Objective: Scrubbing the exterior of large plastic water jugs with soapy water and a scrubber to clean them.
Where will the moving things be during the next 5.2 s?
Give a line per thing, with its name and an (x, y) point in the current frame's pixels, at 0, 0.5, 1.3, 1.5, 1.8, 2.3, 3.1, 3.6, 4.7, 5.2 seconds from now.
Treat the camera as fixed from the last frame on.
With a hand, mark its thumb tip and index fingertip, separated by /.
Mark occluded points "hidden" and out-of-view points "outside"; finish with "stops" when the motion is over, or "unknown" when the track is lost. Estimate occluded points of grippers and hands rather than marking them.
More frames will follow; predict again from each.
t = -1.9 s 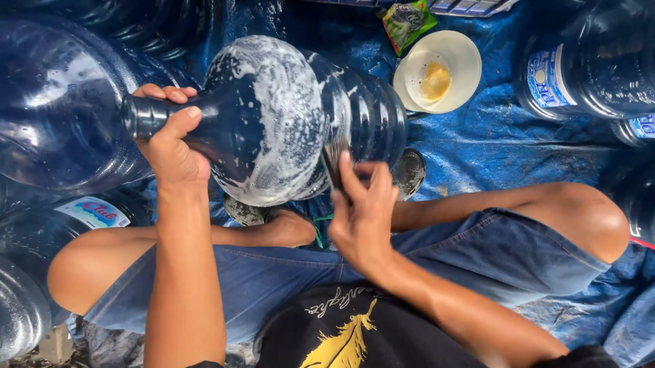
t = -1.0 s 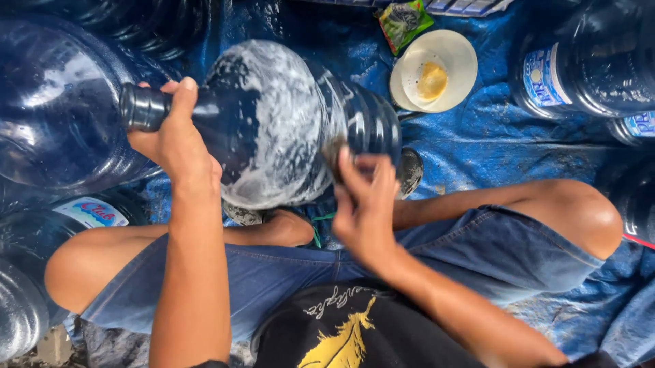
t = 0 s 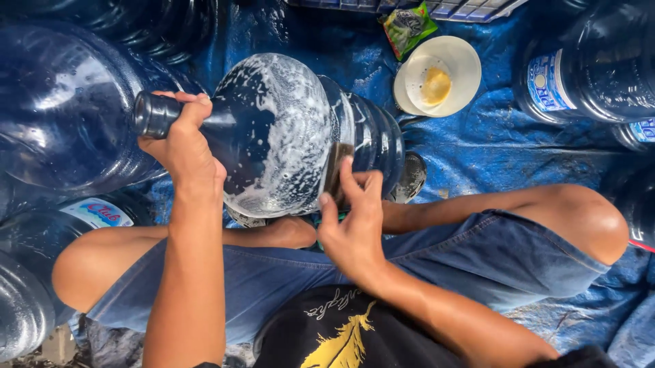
dark scrubbing pad: (338, 169) (342, 167) (359, 97) (344, 169) (360, 99) (338, 65) (344, 160) (347, 149) (347, 94) (346, 91)
left hand: (206, 100)/(169, 94) (212, 115)/(178, 107) (208, 87)/(166, 85) (196, 86)/(157, 93) (212, 104)/(171, 94) (224, 133)/(188, 108) (208, 101)/(169, 98) (218, 113)/(176, 102) (198, 99)/(163, 94) (218, 117)/(173, 102)
right hand: (329, 187)/(343, 146) (338, 187)/(350, 147) (365, 133)/(367, 93) (344, 190)/(352, 154) (361, 137)/(366, 97) (348, 92)/(343, 80) (336, 183)/(354, 140) (339, 177)/(350, 135) (350, 132)/(352, 91) (351, 123)/(349, 88)

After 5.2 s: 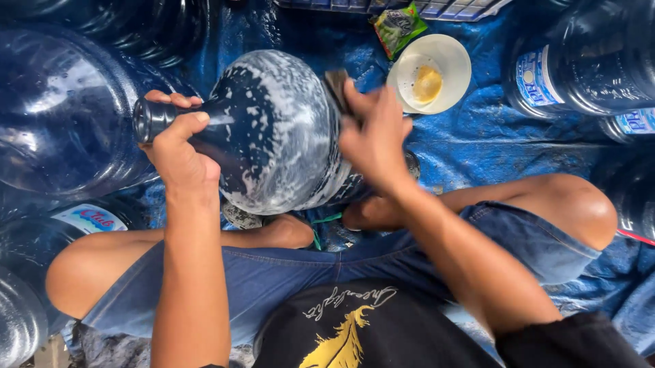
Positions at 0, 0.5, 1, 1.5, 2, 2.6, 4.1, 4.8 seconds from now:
soapy blue water jug with red label: (278, 133) (282, 135) (280, 146) (282, 148) (284, 157) (282, 157) (287, 141) (283, 142)
dark scrubbing pad: (338, 90) (367, 93) (346, 97) (335, 96) (347, 99) (360, 116) (357, 168) (405, 126)
left hand: (210, 116)/(164, 102) (219, 148)/(168, 133) (224, 169)/(178, 148) (231, 169)/(185, 140) (223, 179)/(187, 150) (230, 171)/(190, 147) (225, 155)/(181, 137) (207, 163)/(177, 134)
right hand: (343, 122)/(341, 86) (368, 117)/(372, 89) (350, 129)/(347, 92) (351, 120)/(342, 83) (362, 119)/(345, 93) (366, 131)/(363, 99) (365, 197)/(369, 156) (420, 130)/(419, 111)

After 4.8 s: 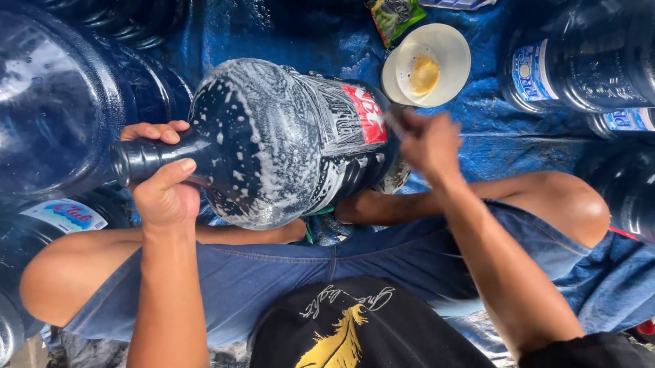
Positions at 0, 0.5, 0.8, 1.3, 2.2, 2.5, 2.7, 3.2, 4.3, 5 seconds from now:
soapy blue water jug with red label: (268, 143) (267, 134) (266, 119) (264, 125) (261, 138) (263, 138) (261, 140) (259, 143) (262, 144) (270, 138)
dark scrubbing pad: (394, 123) (401, 74) (414, 60) (361, 103) (348, 116) (368, 105) (330, 102) (326, 102) (339, 154) (332, 91)
left hand: (186, 168)/(151, 136) (164, 120)/(132, 121) (169, 131)/(127, 99) (161, 119)/(121, 112) (179, 122)/(135, 116) (192, 122)/(141, 114) (197, 122)/(149, 108) (183, 108)/(140, 100) (182, 113)/(144, 106) (208, 143)/(154, 118)
right hand: (409, 127)/(408, 107) (408, 90)/(416, 85) (422, 86)/(419, 59) (361, 136)/(359, 104) (351, 147)/(358, 106) (367, 128)/(370, 92) (342, 136)/(341, 91) (327, 135)/(331, 95) (337, 179)/(342, 140) (345, 129)/(333, 88)

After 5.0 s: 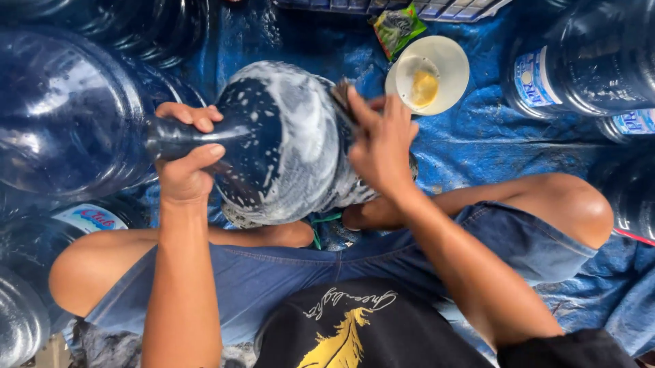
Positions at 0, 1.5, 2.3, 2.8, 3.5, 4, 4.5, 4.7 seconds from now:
soapy blue water jug with red label: (285, 143) (282, 127) (283, 126) (284, 128) (278, 124) (277, 133) (276, 130) (279, 138)
dark scrubbing pad: (344, 100) (413, 71) (322, 49) (376, 82) (360, 142) (369, 114) (367, 114) (363, 110)
left hand: (227, 147)/(181, 123) (195, 139)/(161, 123) (206, 132)/(174, 122) (196, 133)/(166, 122) (185, 131)/(164, 126) (171, 122)/(148, 125) (189, 154)/(157, 138) (205, 171)/(171, 151)
right hand: (355, 136)/(344, 97) (421, 85)/(428, 75) (351, 64)/(334, 46) (385, 116)/(379, 85) (368, 165)/(366, 128) (381, 148)/(374, 108) (375, 150)/(371, 111) (376, 145)/(365, 105)

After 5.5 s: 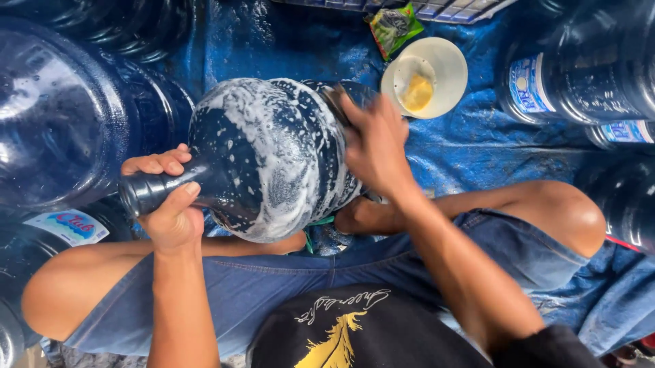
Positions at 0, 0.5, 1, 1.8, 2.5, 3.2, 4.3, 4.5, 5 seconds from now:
soapy blue water jug with red label: (266, 157) (277, 157) (273, 168) (271, 168) (269, 153) (264, 139) (273, 174) (271, 172) (269, 159)
dark scrubbing pad: (337, 104) (304, 77) (354, 133) (330, 96) (346, 84) (352, 82) (366, 149) (332, 98) (423, 81)
left hand: (192, 189)/(155, 171) (210, 187)/(172, 161) (191, 189)/(156, 168) (195, 181)/(157, 165) (178, 168)/(145, 154) (186, 175)/(148, 148) (209, 186)/(163, 183) (208, 185)/(162, 182) (170, 175)/(134, 168)
right hand: (354, 140)/(342, 102) (320, 73)/(309, 78) (360, 159)/(354, 124) (351, 113)/(332, 90) (365, 108)/(353, 81) (365, 111)/(357, 81) (370, 169)/(369, 137) (348, 111)/(338, 89) (432, 98)/(435, 84)

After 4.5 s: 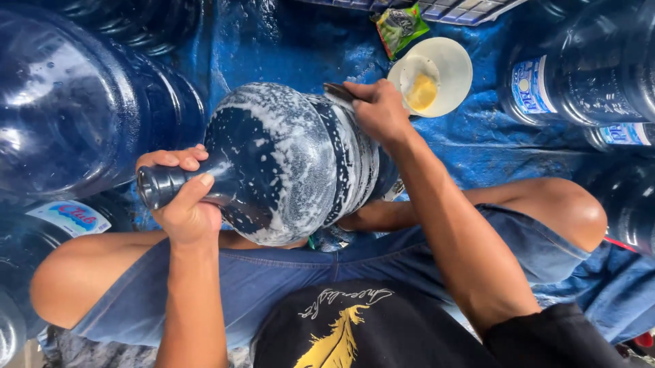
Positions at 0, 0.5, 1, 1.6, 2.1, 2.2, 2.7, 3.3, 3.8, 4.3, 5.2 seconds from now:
soapy blue water jug with red label: (278, 164) (276, 151) (276, 140) (273, 140) (269, 138) (263, 136) (269, 136) (271, 133) (272, 131) (269, 122) (269, 110)
dark scrubbing pad: (340, 95) (430, 83) (410, 85) (376, 145) (374, 96) (375, 125) (383, 136) (385, 122) (382, 102) (374, 134) (360, 62)
left hand: (216, 174)/(171, 168) (179, 163)/(144, 153) (182, 157)/(150, 147) (171, 151)/(144, 144) (166, 140)/(140, 127) (161, 139)/(136, 128) (156, 139)/(135, 128) (163, 126)/(142, 119) (166, 123)/(147, 117) (172, 106)/(153, 107) (160, 102)/(142, 94)
right hand: (355, 109)/(346, 86) (438, 100)/(442, 86) (422, 95)/(428, 86) (380, 164)/(379, 134) (385, 115)/(375, 96) (386, 150)/(377, 120) (394, 160)/(386, 127) (388, 156)/(381, 121) (371, 133)/(370, 102) (372, 157)/(378, 127) (378, 89)/(369, 57)

